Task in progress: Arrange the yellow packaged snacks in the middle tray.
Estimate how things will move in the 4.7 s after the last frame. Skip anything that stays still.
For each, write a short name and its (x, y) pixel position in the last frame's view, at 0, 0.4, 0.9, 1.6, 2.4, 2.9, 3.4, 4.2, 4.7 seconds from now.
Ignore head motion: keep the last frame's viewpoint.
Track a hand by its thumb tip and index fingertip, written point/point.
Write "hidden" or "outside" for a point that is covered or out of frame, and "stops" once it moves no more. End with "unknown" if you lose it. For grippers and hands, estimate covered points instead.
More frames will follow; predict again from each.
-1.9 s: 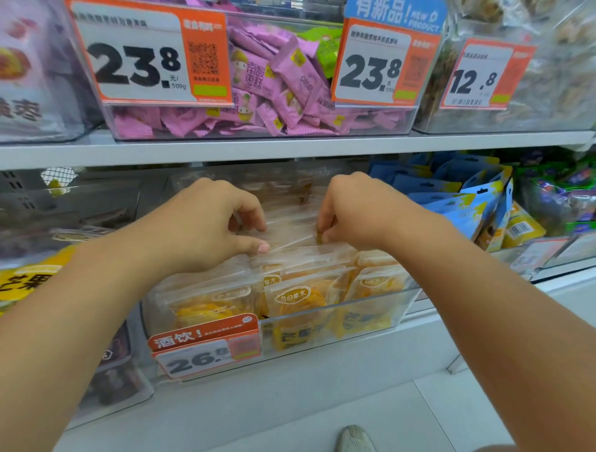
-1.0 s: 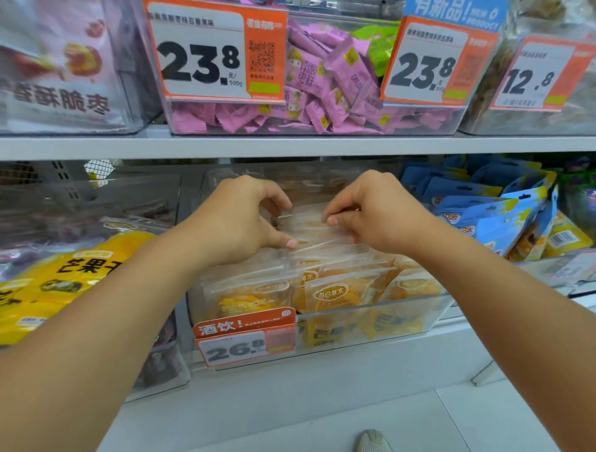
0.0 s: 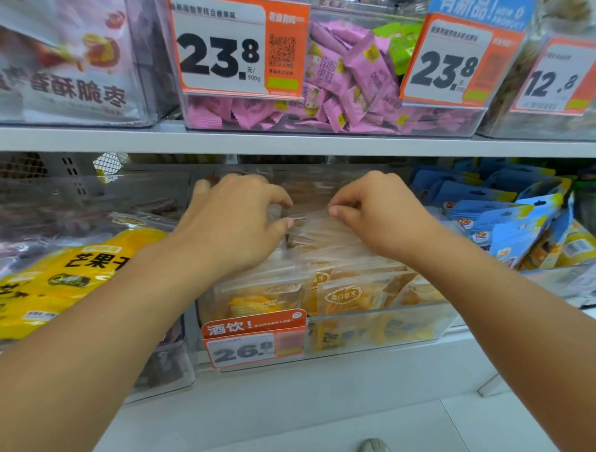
yellow dried mango pouch: (93, 263) (93, 263) (93, 263) (93, 263) (167, 240) (363, 209) (292, 194) (297, 224) (253, 281)
yellow dried mango pouch: (26, 298) (26, 298) (26, 298) (26, 298) (73, 253) (254, 209) (190, 194) (180, 190) (169, 194)
left hand: (296, 211)/(295, 196) (299, 219)/(299, 227) (299, 220)/(295, 198) (79, 234)/(74, 218) (99, 281)/(140, 252) (268, 220)/(275, 209) (224, 207)/(234, 192) (199, 188)/(206, 173) (198, 205)/(203, 176)
right hand: (330, 208)/(325, 210) (322, 216)/(317, 218) (318, 212)/(308, 211) (105, 236)/(117, 223) (155, 272)/(154, 242) (377, 221)/(383, 203) (298, 221)/(345, 171) (332, 217)/(331, 177) (258, 272)/(266, 238)

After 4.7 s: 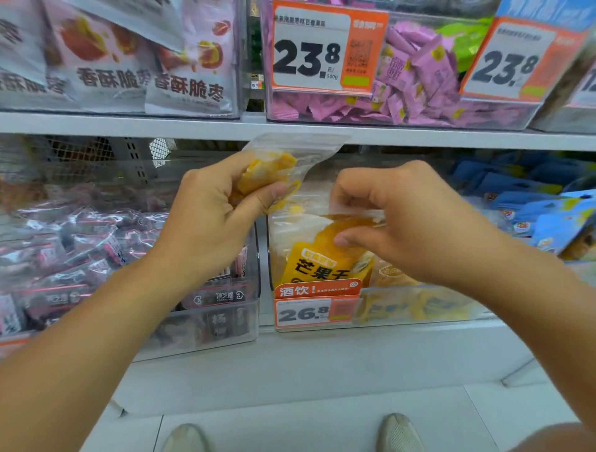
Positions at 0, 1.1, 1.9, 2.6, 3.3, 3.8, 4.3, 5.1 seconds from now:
yellow dried mango pouch: (328, 250) (302, 267) hidden hidden hidden hidden hidden (331, 272)
yellow dried mango pouch: (275, 174) (279, 174) (449, 200) (528, 234) (497, 240) (465, 265) (481, 246) (481, 246)
left hand: (290, 185)/(299, 161) (292, 181)/(303, 162) (453, 178)/(436, 173) (436, 256)/(415, 252) (449, 253)/(422, 232) (449, 263)/(440, 199) (398, 221)/(385, 177) (405, 218)/(384, 179)
right hand: (330, 243)/(341, 214) (313, 267)/(328, 267) (447, 198)/(440, 190) (540, 238)/(525, 223) (503, 233)/(498, 222) (463, 263)/(458, 261) (435, 222)/(420, 189) (402, 167)/(396, 168)

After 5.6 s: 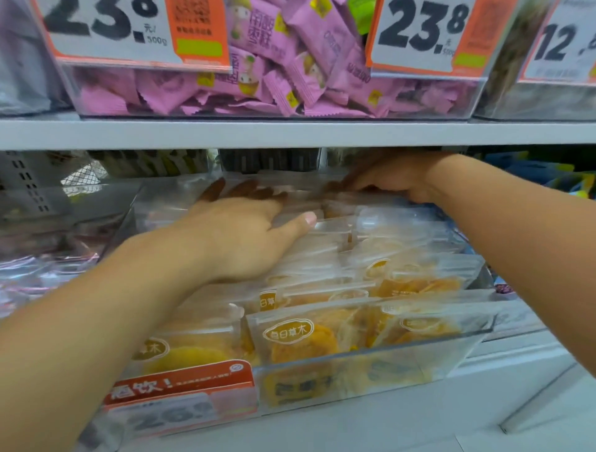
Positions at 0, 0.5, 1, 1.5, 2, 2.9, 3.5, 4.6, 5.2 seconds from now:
clear tray of yellow snack pouches: (293, 308) (293, 308) (293, 308) (293, 308) (293, 308) (293, 308) (293, 308) (300, 297) (296, 279)
left hand: (320, 208)/(291, 198) (321, 218)/(298, 206) (320, 217)/(304, 198) (320, 211)/(277, 209) (321, 215)/(289, 193) (316, 227)/(304, 195) (307, 227)/(284, 194) (169, 390)/(132, 374) (199, 343)/(169, 323)
right hand: (332, 194)/(339, 190) (361, 183)/(361, 183) (342, 204)/(343, 199) (352, 196)/(342, 198) (370, 207)/(369, 215) (346, 214)/(349, 205) (355, 213)/(357, 199) (332, 351)/(345, 357) (331, 329)/(350, 334)

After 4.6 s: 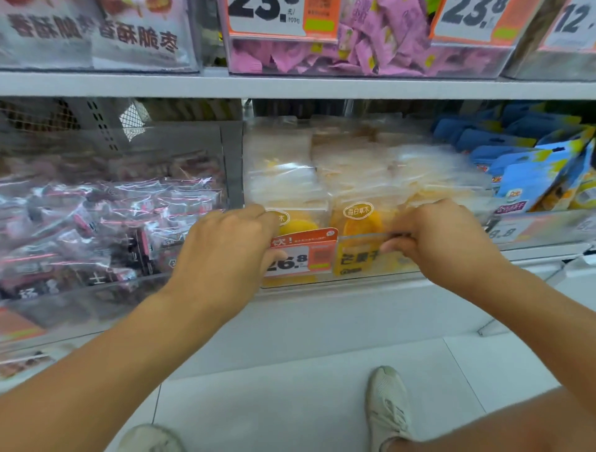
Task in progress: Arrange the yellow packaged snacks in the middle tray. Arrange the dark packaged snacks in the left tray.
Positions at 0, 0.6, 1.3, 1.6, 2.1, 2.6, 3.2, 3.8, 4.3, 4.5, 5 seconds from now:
clear tray of yellow snack pouches: (363, 205) (358, 195) (170, 158) stops
clear tray of dark snack packets: (102, 238) (102, 238) (102, 238) (98, 248) (114, 244) (108, 250) stops
left hand: (283, 257)/(265, 244) (291, 236)/(271, 223) outside outside (30, 264)/(11, 262) outside (20, 223)/(22, 208) (42, 228)/(69, 218) (42, 237)/(74, 215) (41, 239)/(67, 220) (7, 231)/(11, 198)
right hand: (379, 243)/(386, 247) (374, 234)/(388, 237) (63, 268)/(97, 261) (74, 284)/(117, 259) (86, 262)/(119, 257) (136, 269)/(169, 263) (62, 188)/(76, 194) (94, 213)/(90, 209) (46, 196)/(48, 202) (15, 191)/(9, 194) (81, 223)/(60, 219)

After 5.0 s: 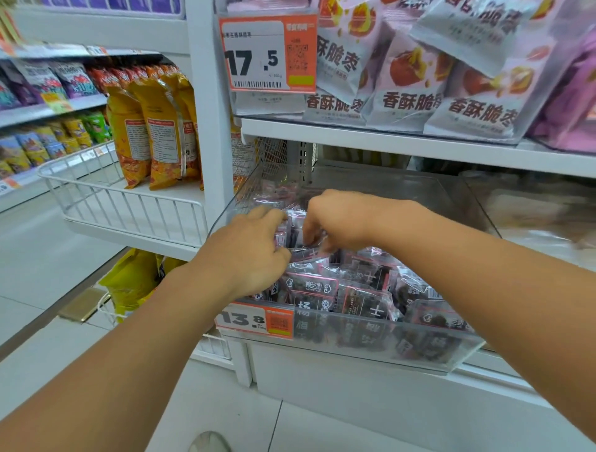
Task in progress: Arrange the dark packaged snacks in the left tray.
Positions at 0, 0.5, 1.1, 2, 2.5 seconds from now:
clear tray of dark snack packets: (346, 281) (346, 281) (346, 281) (352, 253) (356, 246)
left hand: (288, 246)/(289, 218) (304, 248)/(287, 224) (306, 277)/(273, 214) (308, 283)/(303, 282) (320, 278)/(317, 278)
right hand: (322, 248)/(305, 241) (311, 249)/(316, 238) (316, 231)/(301, 225) (387, 292)/(400, 293) (395, 289)/(403, 289)

